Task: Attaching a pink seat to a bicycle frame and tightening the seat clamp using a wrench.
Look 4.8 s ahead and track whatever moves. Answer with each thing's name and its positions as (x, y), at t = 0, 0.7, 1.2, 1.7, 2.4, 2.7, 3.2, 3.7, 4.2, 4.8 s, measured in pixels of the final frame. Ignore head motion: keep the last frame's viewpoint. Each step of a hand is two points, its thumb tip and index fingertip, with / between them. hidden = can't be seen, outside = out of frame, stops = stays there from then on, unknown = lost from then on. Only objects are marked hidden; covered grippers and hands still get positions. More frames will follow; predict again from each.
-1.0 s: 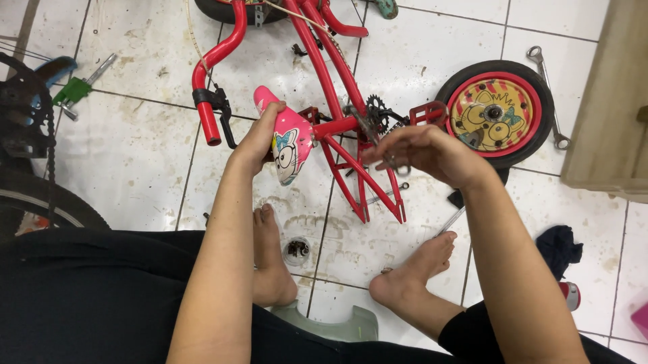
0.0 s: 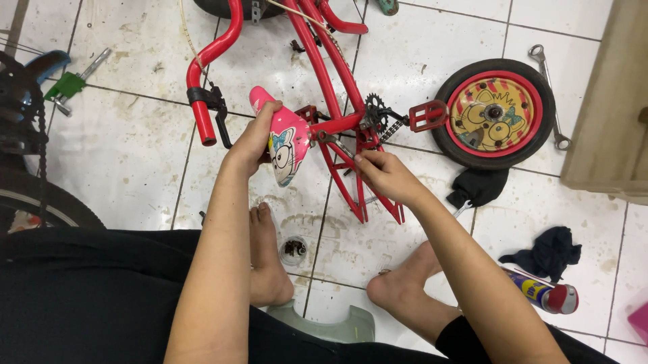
dark metal wrench: (349, 155) (343, 175) (310, 194) (344, 180) (354, 157) (357, 149) (355, 147) (349, 145) (341, 167) (344, 169)
left hand: (286, 102)/(285, 124) (284, 103)/(287, 123) (272, 95)/(286, 118) (293, 149)/(300, 141) (292, 149)/(302, 143) (290, 149)/(301, 142) (290, 151)/(298, 142) (294, 143)/(298, 133) (297, 142)/(299, 129) (298, 147)/(297, 131)
right hand: (359, 157)/(357, 174) (345, 170)/(343, 186) (315, 176)/(301, 185) (342, 166)/(334, 176) (354, 156)/(351, 151) (351, 150)/(346, 149) (346, 147)/(343, 144) (337, 143)/(332, 141) (335, 157)/(335, 163) (339, 138)/(332, 155)

